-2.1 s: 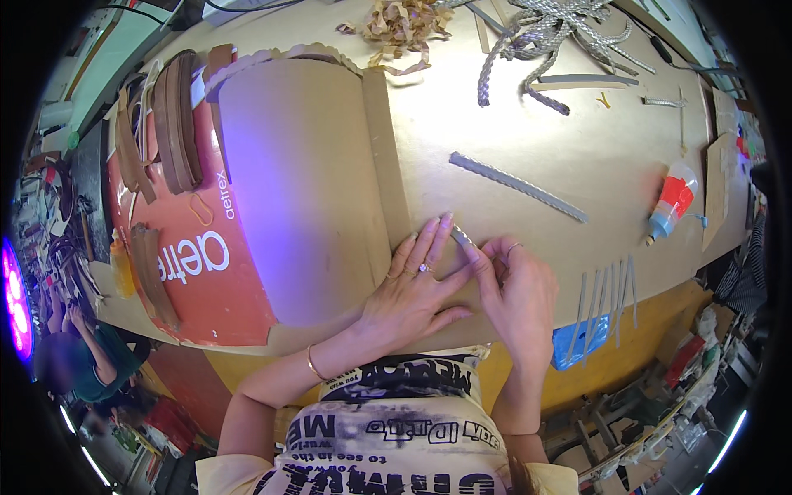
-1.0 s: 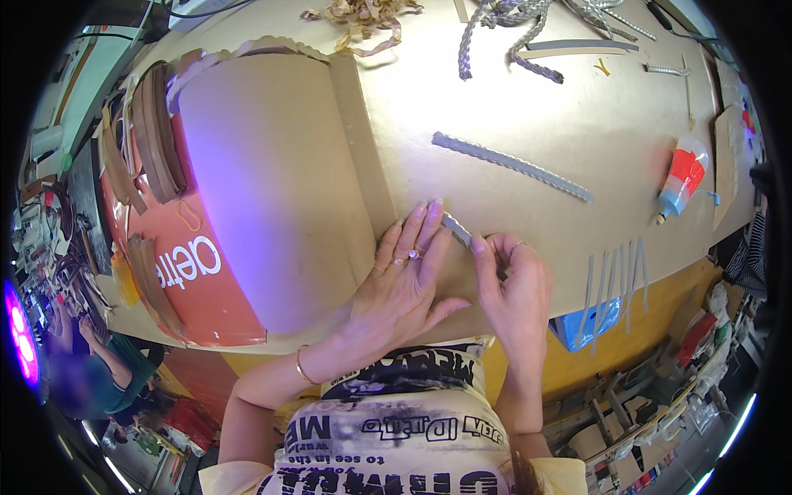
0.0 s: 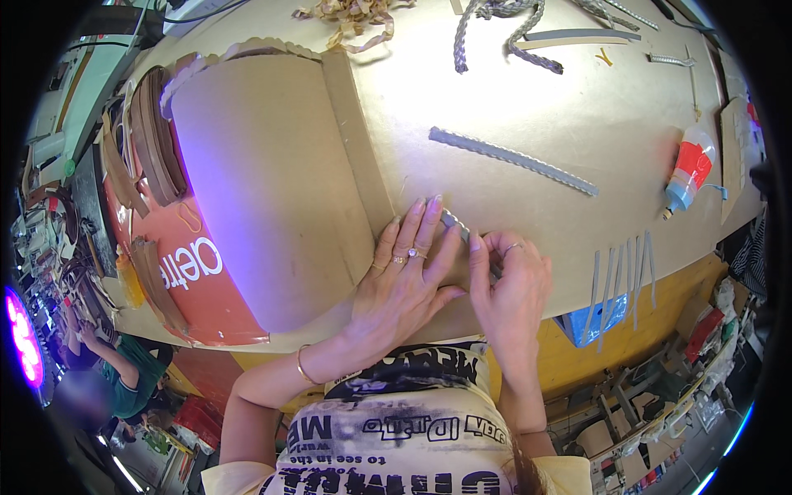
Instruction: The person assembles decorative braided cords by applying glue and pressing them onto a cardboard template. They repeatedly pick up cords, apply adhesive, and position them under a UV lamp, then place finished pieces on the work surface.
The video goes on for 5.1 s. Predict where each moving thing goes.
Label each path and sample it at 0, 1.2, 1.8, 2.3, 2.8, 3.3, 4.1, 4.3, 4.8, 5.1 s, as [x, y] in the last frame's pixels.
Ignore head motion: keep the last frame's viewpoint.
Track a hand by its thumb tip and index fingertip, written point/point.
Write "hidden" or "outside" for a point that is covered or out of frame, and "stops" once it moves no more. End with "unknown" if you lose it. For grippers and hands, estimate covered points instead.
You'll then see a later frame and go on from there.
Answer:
silver braided strip with grey backing: [469, 238] [473, 242] [474, 245] [472, 242] [483, 244] [485, 237] stops
left hand: [452, 293]/[451, 226] [452, 302]/[463, 240] unknown
right hand: [475, 241]/[482, 252] [493, 258]/[494, 268] [492, 258]/[495, 272] [487, 259]/[494, 272] [510, 275]/[515, 281] [521, 259]/[522, 267] [515, 262]/[518, 270] [515, 255]/[520, 264] [535, 272]/[535, 277] [531, 272]/[532, 277]

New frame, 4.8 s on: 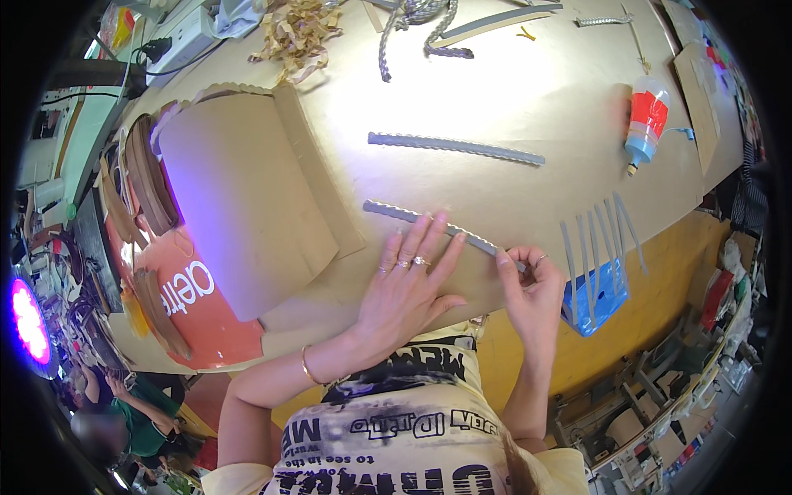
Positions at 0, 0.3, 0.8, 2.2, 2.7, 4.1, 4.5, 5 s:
silver braided strip with grey backing: [450, 229] [447, 229] [446, 229] [446, 230] [448, 230] [445, 228] [433, 230] [443, 145]
left hand: [461, 304]/[461, 235] [461, 309]/[460, 236] [467, 313]/[474, 244] [473, 315]/[489, 249] [475, 314]/[492, 252] [445, 285]/[404, 203] [428, 322]/[423, 267] unknown
right hand: [502, 254]/[506, 260] [499, 256]/[503, 262] [496, 256]/[503, 260] [505, 265]/[509, 268] [515, 270]/[517, 272] [480, 285]/[506, 255] [472, 252]/[491, 229] [491, 172]/[498, 162]

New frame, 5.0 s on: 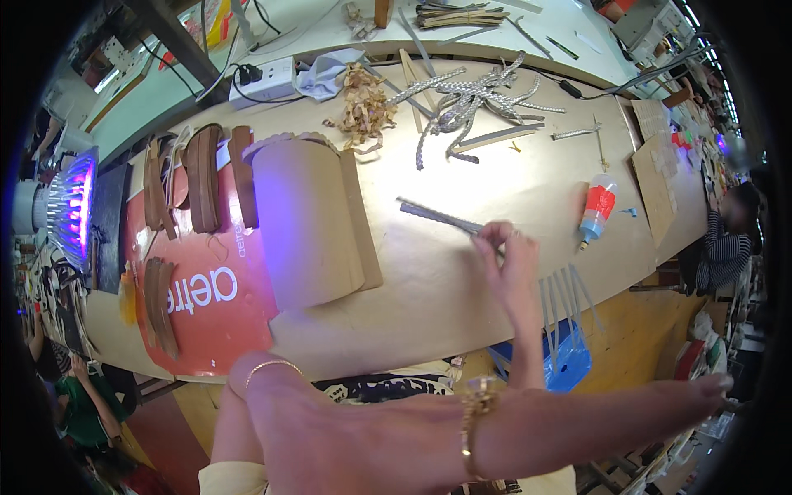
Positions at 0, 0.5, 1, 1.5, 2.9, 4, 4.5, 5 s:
silver braided strip with grey backing: [450, 219] [464, 203] stops
silver braided strip with grey backing: [572, 134] [581, 131] [545, 156] [434, 249] [406, 243] [447, 270] [446, 270] [453, 267]
left hand: outside/[550, 410] [382, 316]/[386, 287] [378, 288]/[381, 244] [405, 310]/[406, 239] [435, 281]/[417, 232] [445, 318]/[460, 290] [447, 316]/[471, 289] [454, 316]/[462, 281]
right hand: [478, 243]/[484, 237] [557, 138]/[553, 134] [597, 159]/[600, 142] [468, 215]/[473, 159] [466, 278]/[460, 259] [490, 294]/[496, 286] [493, 293]/[499, 290] [458, 301]/[464, 293]

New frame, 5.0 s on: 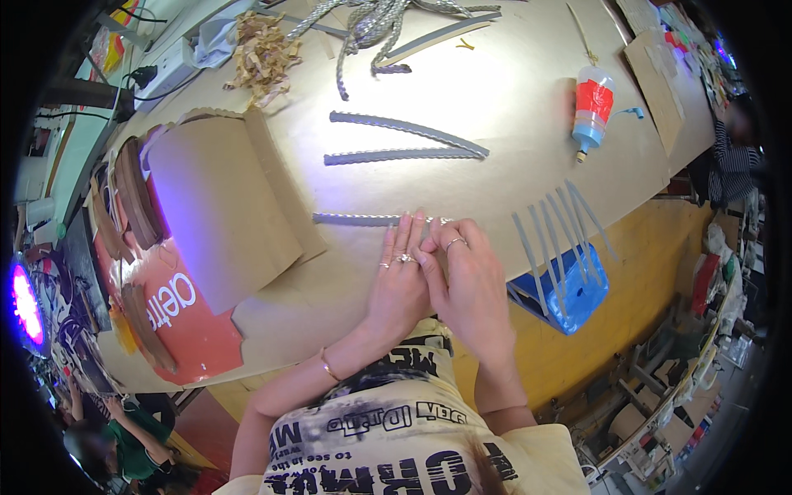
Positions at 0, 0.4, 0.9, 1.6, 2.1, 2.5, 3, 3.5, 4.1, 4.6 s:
glue bottle with red label and blue cap: [593, 109] [592, 107] [542, 207] [534, 222] [505, 223] [582, 120] stops
left hand: [431, 264]/[431, 222] [419, 269]/[426, 220] [420, 267]/[431, 221] [425, 266]/[433, 220] [425, 266]/[433, 226] [427, 265]/[430, 253] [430, 269]/[428, 255] [421, 272]/[428, 225] [421, 267]/[431, 226] [425, 264]/[441, 229]
right hand: [422, 252]/[429, 240] [577, 96]/[622, 107] [498, 199]/[548, 174] [491, 206]/[572, 201] [465, 205]/[548, 196] [559, 109]/[605, 108] [463, 221]/[468, 235] [467, 220]/[472, 231] [463, 220]/[470, 234] [474, 227]/[478, 235]

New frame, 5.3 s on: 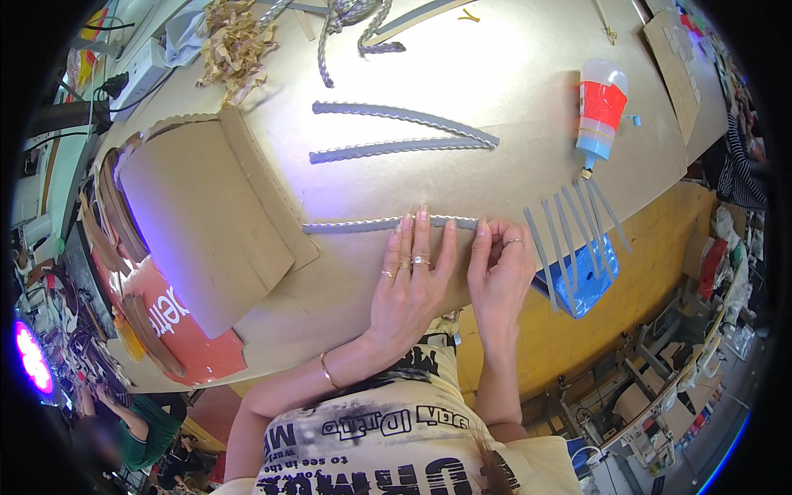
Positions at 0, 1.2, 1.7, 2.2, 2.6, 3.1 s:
silver braided strip with grey backing: [410, 115] [410, 115] [410, 115] [410, 115] [410, 115] [412, 91]
glue bottle with red label and blue cap: [600, 110] [600, 110] [602, 106] [567, 9] [558, 6] [558, 6]
left hand: [426, 262]/[446, 224] [402, 260]/[369, 217] [406, 438]/[434, 429] outside outside [236, 350]/[221, 351]
right hand: [480, 227]/[487, 232] [489, 246]/[480, 215] [585, 112]/[645, 108] [549, 11]/outside [402, 107]/[405, 91] [412, 95]/[390, 71]

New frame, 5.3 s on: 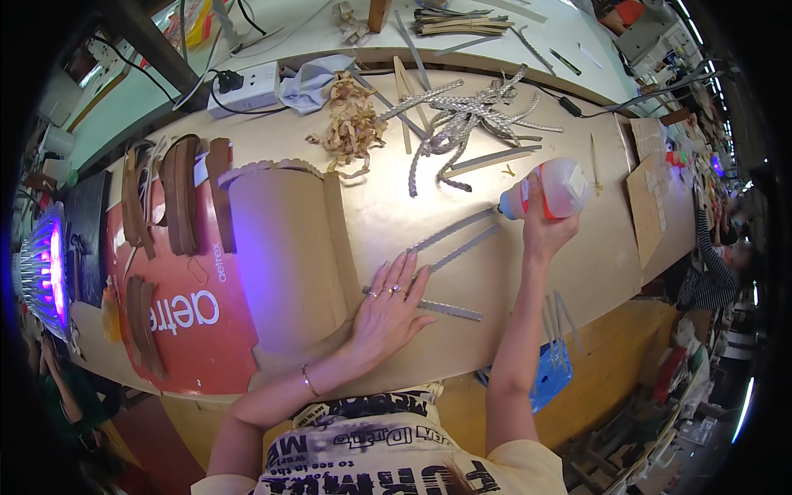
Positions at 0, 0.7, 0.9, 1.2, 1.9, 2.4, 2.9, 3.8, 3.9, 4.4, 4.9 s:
silver braided strip with grey backing: [452, 228] [438, 232] [423, 241] [433, 235] [456, 219] stops
silver braided strip with grey backing: [424, 304] [424, 304] [424, 304] [424, 304] [424, 304] [424, 304] [424, 304] [409, 338] [411, 339] [410, 325] [399, 324]
glue bottle with red label and blue cap: [544, 192] [485, 210] [471, 218] [456, 228] [573, 213] [550, 231] [524, 250] [545, 216] stops
left hand: [432, 319]/[425, 266] [432, 313]/[423, 263] [428, 313]/[418, 263] [427, 312]/[416, 264] [440, 315]/[436, 269] [422, 326]/[418, 280] [422, 338]/[421, 289] [429, 335]/[436, 317] [417, 343]/[426, 325] [409, 335]/[406, 319] [410, 329]/[413, 312]
right hand: [531, 177]/[557, 175] [462, 204]/[485, 191] [443, 214]/[467, 198] [429, 225]/[457, 204] [565, 195]/[582, 197] unknown

